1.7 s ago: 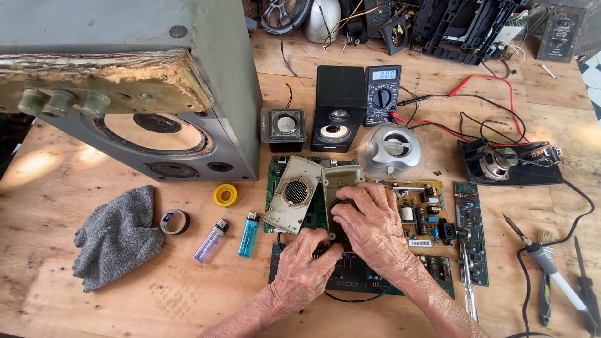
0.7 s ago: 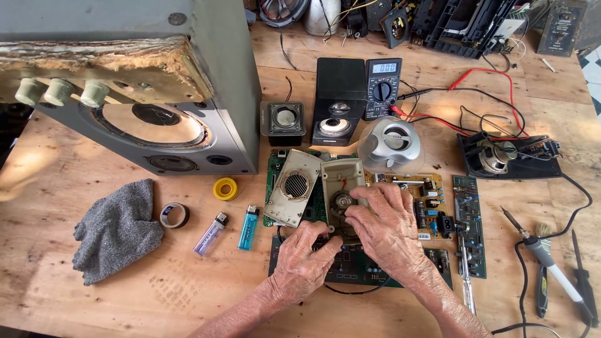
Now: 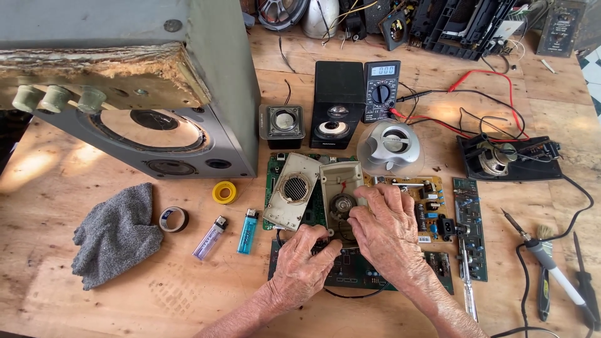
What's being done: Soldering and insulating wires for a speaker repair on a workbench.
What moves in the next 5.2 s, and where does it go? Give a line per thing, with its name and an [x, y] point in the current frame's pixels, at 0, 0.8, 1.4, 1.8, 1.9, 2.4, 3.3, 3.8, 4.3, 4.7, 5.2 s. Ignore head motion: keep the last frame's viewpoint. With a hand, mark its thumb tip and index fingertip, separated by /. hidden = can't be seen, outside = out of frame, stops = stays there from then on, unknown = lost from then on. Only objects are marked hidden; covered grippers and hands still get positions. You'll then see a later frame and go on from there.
translucent purple lighter: [209, 238] [209, 238] [217, 229] [219, 233] [215, 233] [296, 238] [299, 237] [281, 241] [200, 287] [196, 290] [198, 286]
short translucent gray glue stick: hidden [355, 207] [369, 197] [342, 196] [342, 198] [335, 212] [313, 221] [284, 228] [204, 267] [189, 274] [187, 269]
left hand: [329, 247]/[339, 243] [329, 246]/[334, 239] [220, 236]/[207, 217] [212, 242]/[213, 229] [216, 241]/[215, 229] [310, 234]/[316, 239] [315, 234]/[305, 246] [286, 232]/[287, 261] [221, 270]/[224, 285] [216, 273]/[215, 286] [219, 269]/[222, 275]
right hand: [353, 216]/[357, 216] [360, 204]/[367, 198] [378, 196]/[379, 190] [355, 195]/[353, 188] [354, 197]/[352, 192] [346, 209]/[344, 204] [324, 217]/[322, 213] [296, 225]/[297, 220] [214, 260]/[212, 257] [198, 266]/[196, 264] [196, 263]/[195, 260]

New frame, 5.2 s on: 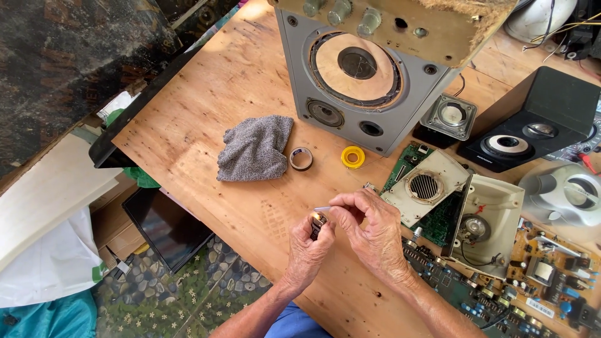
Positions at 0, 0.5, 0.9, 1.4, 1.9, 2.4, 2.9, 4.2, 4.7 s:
translucent purple lighter: [316, 226] [320, 190] [334, 172] [330, 183] stops
short translucent gray glue stick: [323, 208] [387, 195] [484, 219] [486, 236] hidden hidden hidden hidden hidden
left hand: [329, 222]/[331, 228] [326, 193]/[316, 185] [338, 183]/[330, 158] [470, 279]/[457, 215] [482, 271]/[467, 220] stops
right hand: [332, 208]/[333, 204] [399, 198]/[400, 195] [498, 224]/[502, 220] [494, 234]/[502, 238] [481, 225]/[483, 227] [478, 226]/[479, 230] [473, 230]/[478, 232] [472, 230]/[479, 238] [483, 239]/[483, 245]

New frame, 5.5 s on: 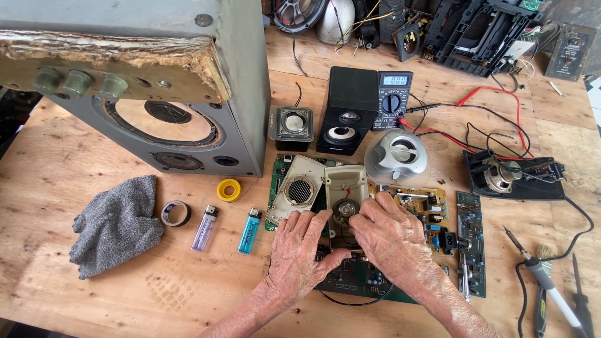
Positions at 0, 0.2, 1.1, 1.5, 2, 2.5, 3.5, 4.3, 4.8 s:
right hand: [360, 220]/[366, 230] [359, 222]/[364, 230] [342, 216]/[344, 221] [352, 216]/[368, 221] [357, 219]/[362, 219] [339, 215]/[342, 216] [351, 221]/[360, 222] [347, 212]/[356, 213] [350, 215]/[357, 217]

